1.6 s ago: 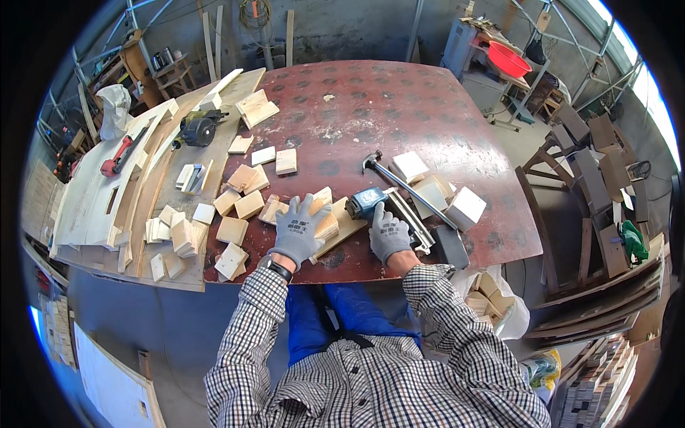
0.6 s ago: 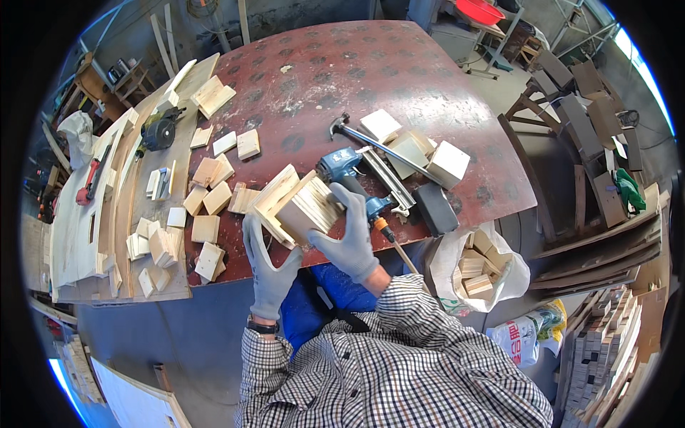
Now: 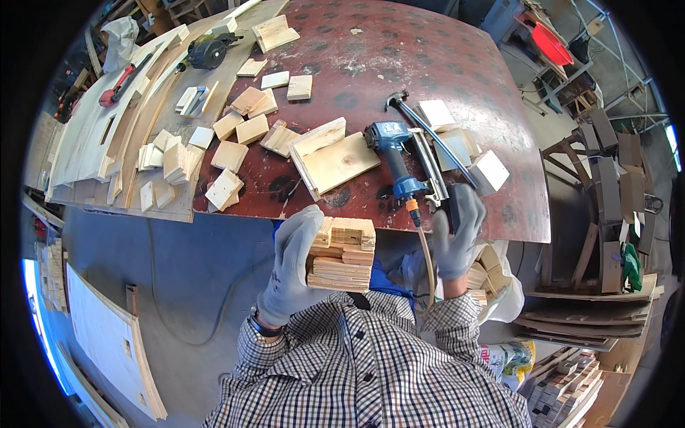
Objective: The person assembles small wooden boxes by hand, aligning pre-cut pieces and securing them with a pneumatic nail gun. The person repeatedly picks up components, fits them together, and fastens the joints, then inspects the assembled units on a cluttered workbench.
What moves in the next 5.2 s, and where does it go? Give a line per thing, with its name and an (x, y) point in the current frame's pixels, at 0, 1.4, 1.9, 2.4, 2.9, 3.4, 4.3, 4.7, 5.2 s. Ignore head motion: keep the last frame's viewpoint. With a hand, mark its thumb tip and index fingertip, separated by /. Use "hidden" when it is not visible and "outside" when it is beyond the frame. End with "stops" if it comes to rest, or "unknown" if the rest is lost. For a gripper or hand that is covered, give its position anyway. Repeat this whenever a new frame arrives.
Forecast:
layered plywood block: (341, 254) (329, 261) (314, 270) (281, 244) (295, 258) (297, 247) (303, 252) (293, 246) (287, 230)
dark grey sanding block: (460, 205) (361, 199) (345, 238) (331, 227) (327, 226) (339, 222) (336, 204) (351, 232) (321, 211)
left hand: (354, 278)/(314, 217) (306, 265)/(324, 229) (304, 256)/(319, 231) (229, 243)/(265, 210) (282, 253)/(294, 212) (303, 258)/(274, 213) (298, 252)/(280, 208) (242, 259)/(262, 208) (260, 230)/(289, 200)
right hand: (437, 218)/(464, 190) (359, 234)/(362, 181) (351, 277)/(345, 225) (343, 266)/(334, 205) (335, 263)/(329, 198) (341, 257)/(344, 204) (338, 240)/(338, 184) (359, 251)/(334, 207) (318, 254)/(330, 196)

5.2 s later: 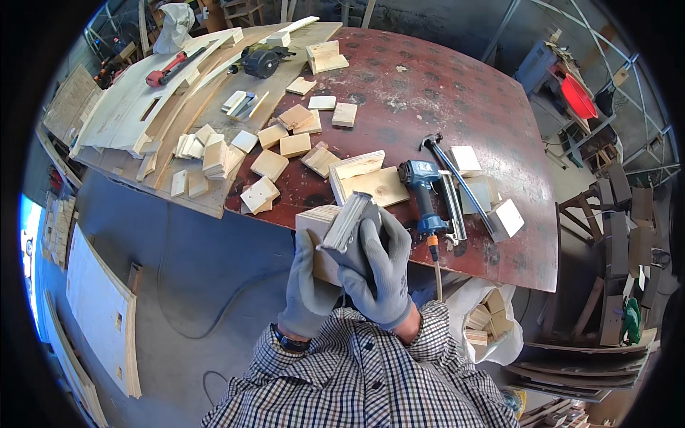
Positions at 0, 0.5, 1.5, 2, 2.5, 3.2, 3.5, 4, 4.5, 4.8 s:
layered plywood block: (321, 242) (324, 244) (314, 241) (325, 256) (338, 257) (361, 269) (363, 272) (361, 272) (316, 274) (314, 272)
dark grey sanding block: (352, 232) (370, 224) (361, 257) (388, 230) (374, 230) (370, 227) (372, 224) (373, 224) (402, 238) (482, 236)
left hand: (297, 237)/(327, 216) (294, 239)/(313, 218) (293, 241)/(314, 233) (327, 276)/(309, 235) (355, 290)/(304, 216) (371, 289)/(319, 223) (378, 300)/(314, 229) (375, 298)/(316, 229) (330, 313)/(286, 228) (321, 306)/(283, 229)
right hand: (347, 267)/(368, 217) (364, 244)/(381, 207) (363, 304)/(360, 256) (398, 224)/(392, 198) (377, 252)/(381, 213) (379, 266)/(374, 234) (384, 272)/(382, 241) (383, 268)/(382, 228) (409, 252)/(419, 205) (479, 238)/(499, 216)

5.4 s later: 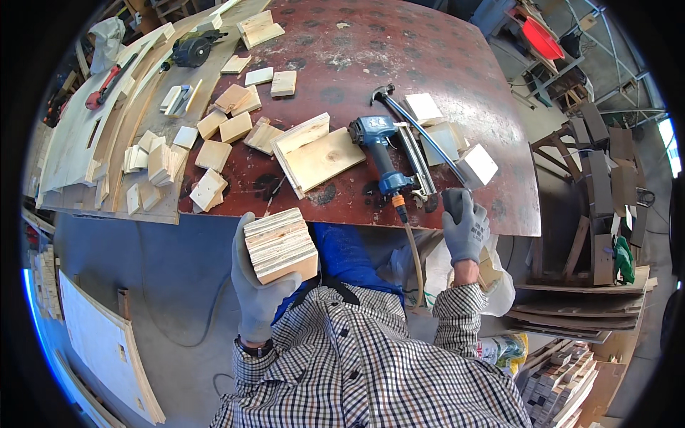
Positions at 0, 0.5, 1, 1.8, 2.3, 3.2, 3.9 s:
layered plywood block: (280, 247) (303, 233) (358, 255) (345, 246) (336, 261) (358, 249) (309, 265)
left hand: (297, 277)/(249, 216) (326, 257)/(262, 211) (326, 276)/(317, 210) (349, 285)/(299, 214) (350, 305)/(289, 222) (366, 294)/(306, 218) (287, 266)/(291, 217)
right hand: (445, 216)/(464, 192) (375, 249)/(403, 190) (403, 270)/(357, 189) (393, 237)/(364, 193) (395, 305)/(362, 196) (372, 295)/(382, 192) (314, 300)/(325, 206)

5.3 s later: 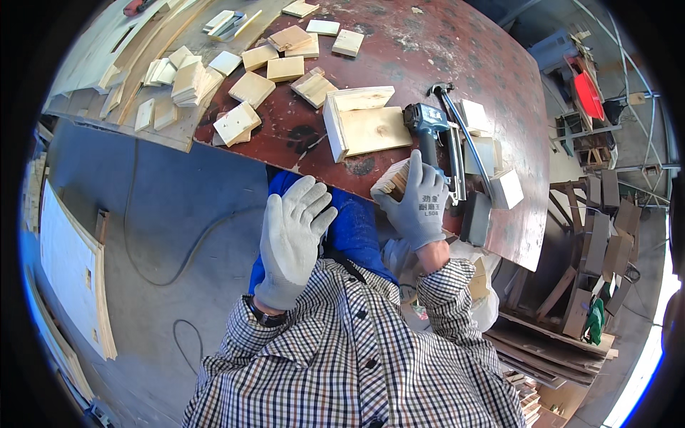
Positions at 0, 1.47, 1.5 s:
layered plywood block: (395, 184) (411, 234) (413, 235)
left hand: (269, 195)/(310, 179) (380, 306)/(362, 174) (386, 308)/(364, 174)
right hand: (376, 194)/(419, 151) (412, 299)/(441, 176) (416, 298)/(441, 177)

